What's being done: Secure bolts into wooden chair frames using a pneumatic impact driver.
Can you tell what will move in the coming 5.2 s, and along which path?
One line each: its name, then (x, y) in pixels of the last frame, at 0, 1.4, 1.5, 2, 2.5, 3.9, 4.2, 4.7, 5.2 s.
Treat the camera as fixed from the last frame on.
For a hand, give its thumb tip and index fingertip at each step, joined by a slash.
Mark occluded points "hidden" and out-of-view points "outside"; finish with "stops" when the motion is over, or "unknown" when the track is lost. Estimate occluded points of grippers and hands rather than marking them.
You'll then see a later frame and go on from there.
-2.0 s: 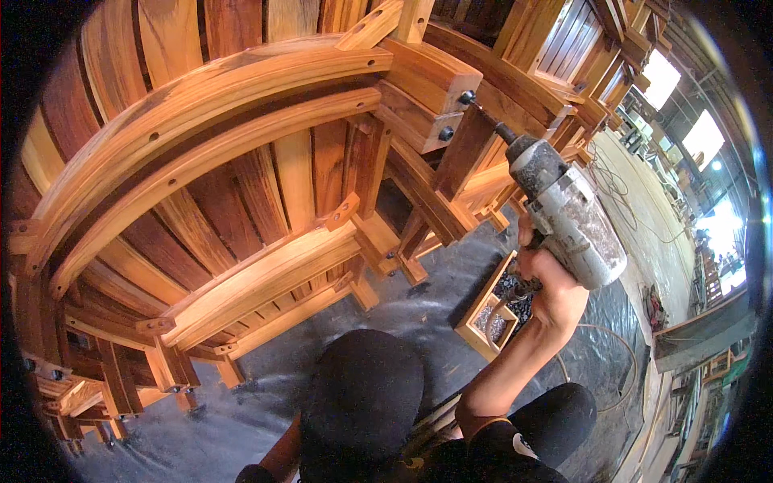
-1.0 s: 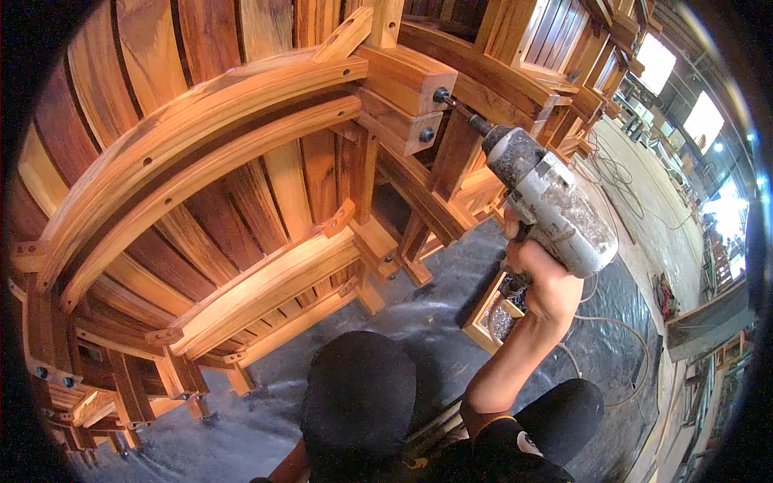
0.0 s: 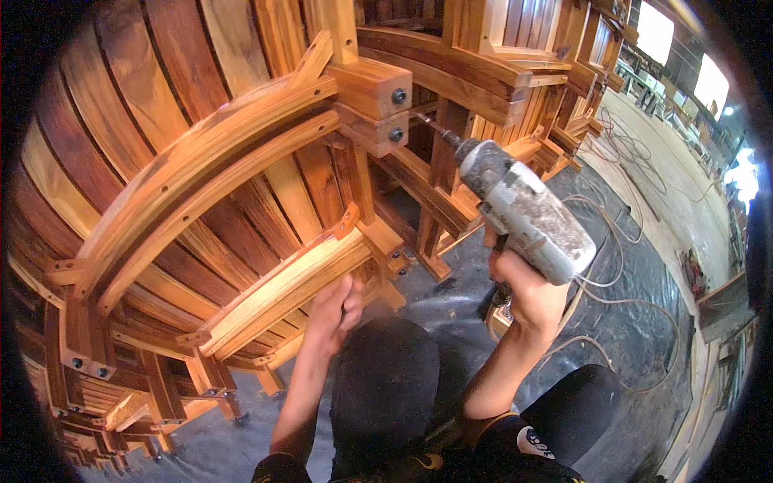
silver pneumatic impact driver: (524, 213) (536, 244) (535, 246) (533, 250) (532, 253) (538, 258) (549, 243) (571, 190) (576, 175)
black round-capped bolt: hidden hidden hidden hidden hidden hidden (497, 167) (525, 106) (524, 95)
left hand: (348, 275)/(359, 288) (441, 187)/(448, 185) (439, 171)/(449, 179) (435, 173)/(449, 178) (446, 159)/(453, 167) (477, 165)/(479, 179) (500, 153)/(500, 169) (524, 114)/(532, 112) (529, 114)/(532, 101)
right hand: (505, 259)/(506, 220) (512, 274)/(521, 245) (511, 277)/(520, 245) (510, 278)/(517, 250) (509, 282)/(515, 255) (521, 295)/(524, 260) (530, 276)/(537, 243) (548, 215)/(558, 193) (555, 200)/(562, 175)

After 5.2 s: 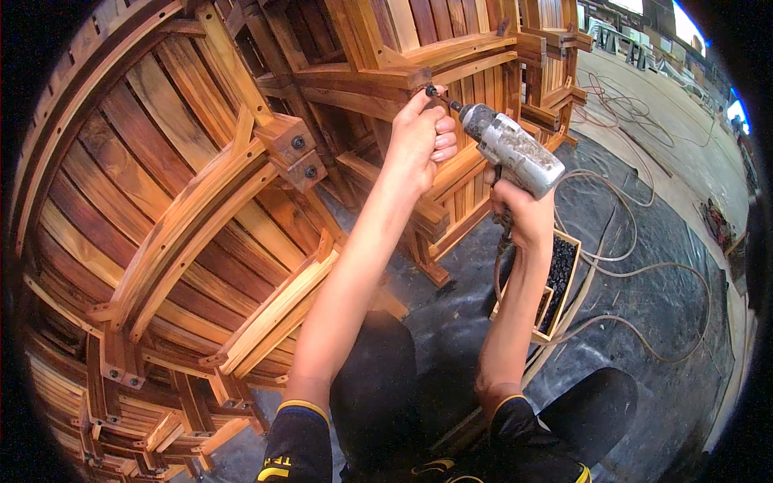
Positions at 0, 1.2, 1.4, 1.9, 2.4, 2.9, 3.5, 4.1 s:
silver pneumatic impact driver: (512, 151) (527, 126) (525, 128) (527, 129) (524, 133) (523, 127) (510, 123) (503, 119)
left hand: (444, 107)/(447, 92) (411, 305)/(424, 299) (412, 324)/(422, 315) (406, 330)/(415, 331) (418, 336)/(426, 338) (428, 345)/(436, 350) (421, 349)/(427, 356) (415, 360)/(419, 369)
right hand: (496, 184)/(496, 156) (522, 176)/(513, 147) (520, 176)/(513, 148) (517, 179)/(512, 149) (511, 180)/(508, 147) (513, 173)/(509, 141) (503, 162)/(502, 146) (499, 159)/(497, 144)

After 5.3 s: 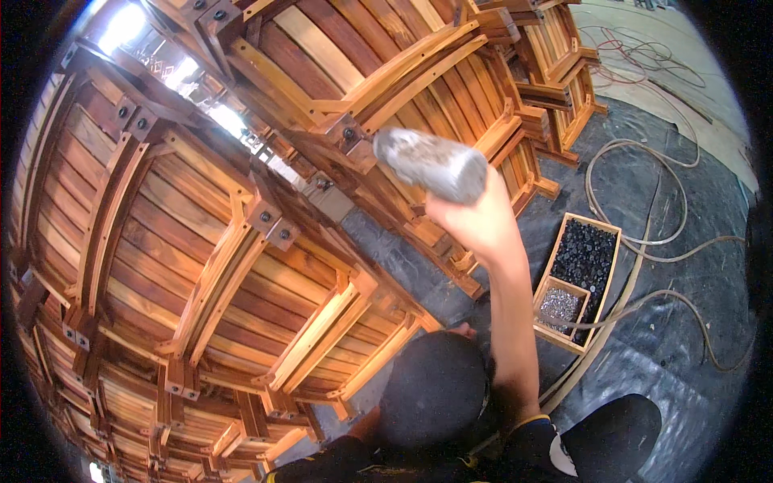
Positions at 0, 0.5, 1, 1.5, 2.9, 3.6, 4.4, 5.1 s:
silver pneumatic impact driver: (431, 165) (478, 259) (506, 277) (511, 280) (496, 290) (488, 276) (490, 193) (489, 184)
black round-capped bolt: hidden hidden hidden hidden hidden (417, 208) (389, 152) (394, 151)
handful of black caps and screws: hidden hidden hidden hidden (419, 248) (410, 235) hidden hidden
left hand: (449, 320)/(456, 327) (404, 198)/(422, 208) (431, 210)/(449, 214) (451, 313)/(460, 312) (411, 211)/(430, 225) (400, 201)/(428, 202) (384, 166)/(391, 148) (463, 294)/(474, 292)
right hand: (432, 197)/(434, 172) (473, 293)/(471, 264) (489, 308)/(490, 285) (493, 308)/(496, 283) (481, 321)/(485, 294) (469, 304)/(474, 288) (475, 232)/(474, 213) (481, 233)/(474, 207)

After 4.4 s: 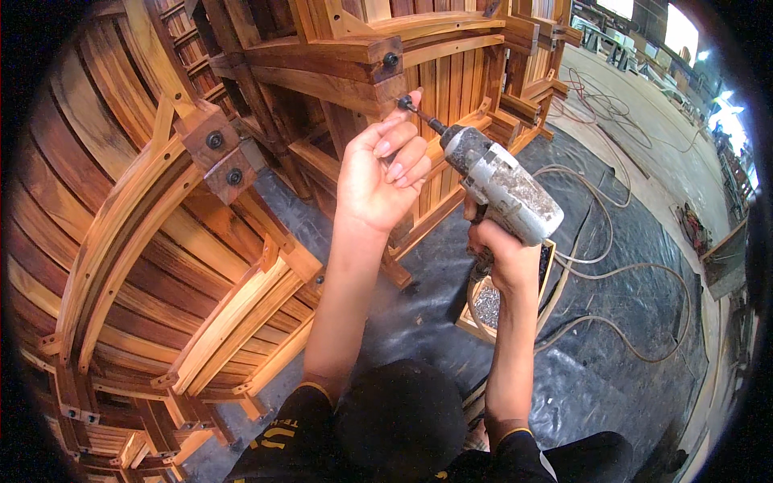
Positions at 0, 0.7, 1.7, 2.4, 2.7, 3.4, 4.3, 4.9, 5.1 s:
silver pneumatic impact driver: (502, 185) (513, 177) (514, 165) (512, 165) (513, 164) (508, 160) (505, 157) (508, 182) (493, 246)
left hand: (394, 116)/(417, 99) (419, 285)/(426, 283) (416, 332)/(427, 331) (418, 335)/(428, 330) (419, 338)/(429, 332) (420, 348)/(432, 340) (422, 339)/(431, 345) (421, 340)/(429, 340) (406, 311)/(416, 315)
right hand: (475, 222)/(475, 201) (490, 226)/(488, 196) (495, 220)/(494, 185) (494, 218)/(492, 182) (485, 206)/(490, 174) (489, 214)/(486, 177) (488, 211)/(485, 180) (490, 229)/(490, 202) (471, 281)/(472, 259)

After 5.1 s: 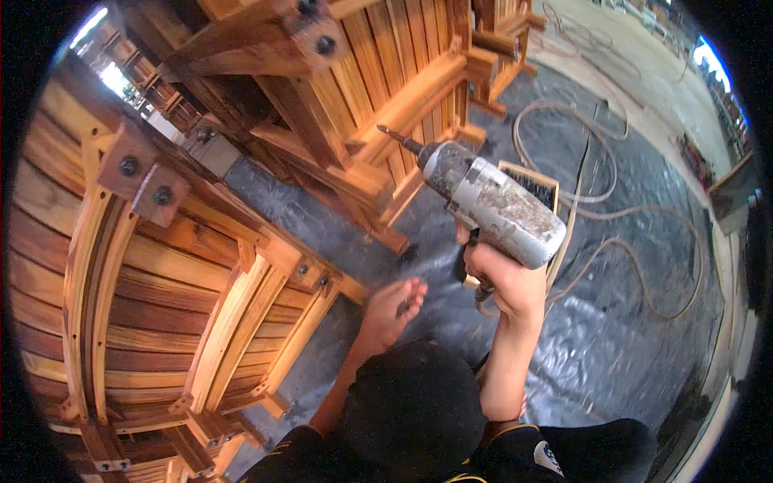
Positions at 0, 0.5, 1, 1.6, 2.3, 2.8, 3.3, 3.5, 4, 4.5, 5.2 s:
silver pneumatic impact driver: (492, 203) (442, 266) (453, 267) (448, 261) (454, 263) (445, 268) (443, 271) (448, 267) (462, 267) (456, 254) (449, 248)
black round-capped bolt: hidden hidden hidden hidden (349, 247) (328, 229) (338, 226) (349, 224) (363, 216) (375, 198) (366, 194)
handful of black caps and screws: (402, 309) hidden hidden (377, 257) (373, 263) (358, 251) hidden hidden hidden (387, 231) (387, 278)
left hand: (408, 284)/(420, 285) (359, 214)/(375, 232) (362, 196)/(377, 223) (373, 224)/(392, 215) (366, 238)/(385, 241) (346, 218)/(361, 228) (358, 213)/(369, 224) (369, 210)/(376, 220) (381, 203)/(392, 213) (396, 203)/(407, 198) (390, 203)/(398, 196)
right hand: (471, 248)/(469, 222) (441, 295)/(441, 264) (445, 300)/(443, 271) (443, 294)/(443, 265) (445, 291)/(446, 265) (438, 296)/(439, 271) (437, 302)/(437, 271) (443, 299)/(440, 274) (452, 296)/(450, 273) (443, 281)/(447, 255) (438, 275)/(443, 248)

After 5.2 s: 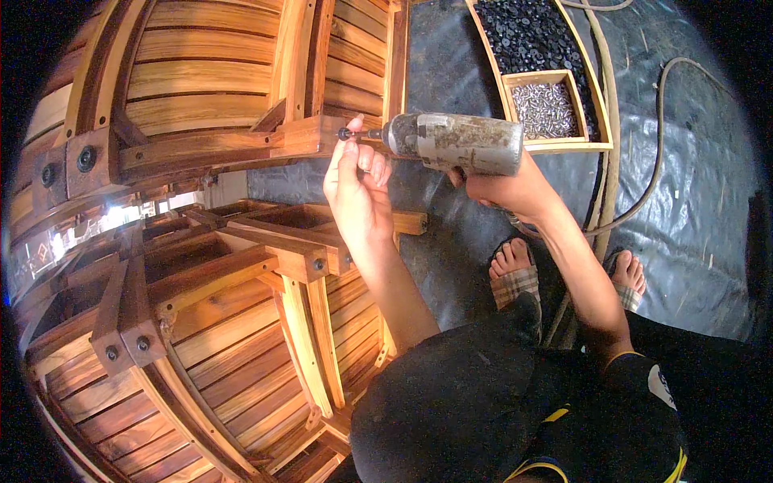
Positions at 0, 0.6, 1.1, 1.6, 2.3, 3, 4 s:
silver pneumatic impact driver: (455, 142) (452, 145) (446, 144) (442, 142) (439, 141) (451, 184) (495, 150)
handful of black caps and screws: (414, 211) (441, 237) (452, 236) (448, 233) (424, 229) hidden (410, 194)
left hand: (351, 141)/(358, 123) (437, 224)/(439, 205) (449, 218)/(457, 209) (439, 212)/(449, 207) (407, 201)/(423, 201) (333, 177)/(350, 177) (400, 180)/(406, 169)
right hand: (461, 184)/(449, 147) (455, 183)/(447, 148) (451, 183)/(441, 145) (447, 183)/(437, 143) (448, 180)/(435, 152) (463, 219)/(443, 178) (499, 197)/(477, 162)

